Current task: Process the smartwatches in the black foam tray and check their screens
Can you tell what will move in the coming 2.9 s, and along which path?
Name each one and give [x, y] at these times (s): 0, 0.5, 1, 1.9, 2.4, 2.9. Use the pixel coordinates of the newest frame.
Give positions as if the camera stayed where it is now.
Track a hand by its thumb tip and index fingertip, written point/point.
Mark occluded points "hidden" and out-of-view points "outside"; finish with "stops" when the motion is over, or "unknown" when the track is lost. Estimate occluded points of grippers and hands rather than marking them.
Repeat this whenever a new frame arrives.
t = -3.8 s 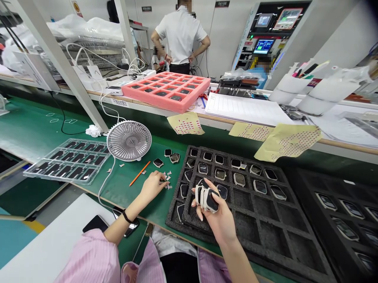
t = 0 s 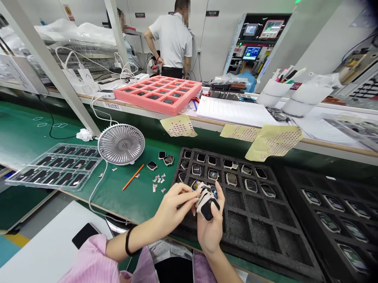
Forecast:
stack of smartwatches: [207, 203] [206, 205] [200, 205] [201, 202] [214, 204] [219, 207]
small connector piece: hidden hidden hidden [188, 188] [207, 197] [216, 197]
left hand: [195, 199]/[202, 192] [187, 211]/[201, 193] [185, 216]/[197, 197] [178, 189]/[185, 188] [207, 201]/[211, 199] [214, 200]/[217, 199]
right hand: [210, 200]/[217, 184] [210, 203]/[217, 183] [204, 202]/[208, 183] [207, 199]/[209, 180] [221, 203]/[225, 184] [227, 207]/[235, 189]

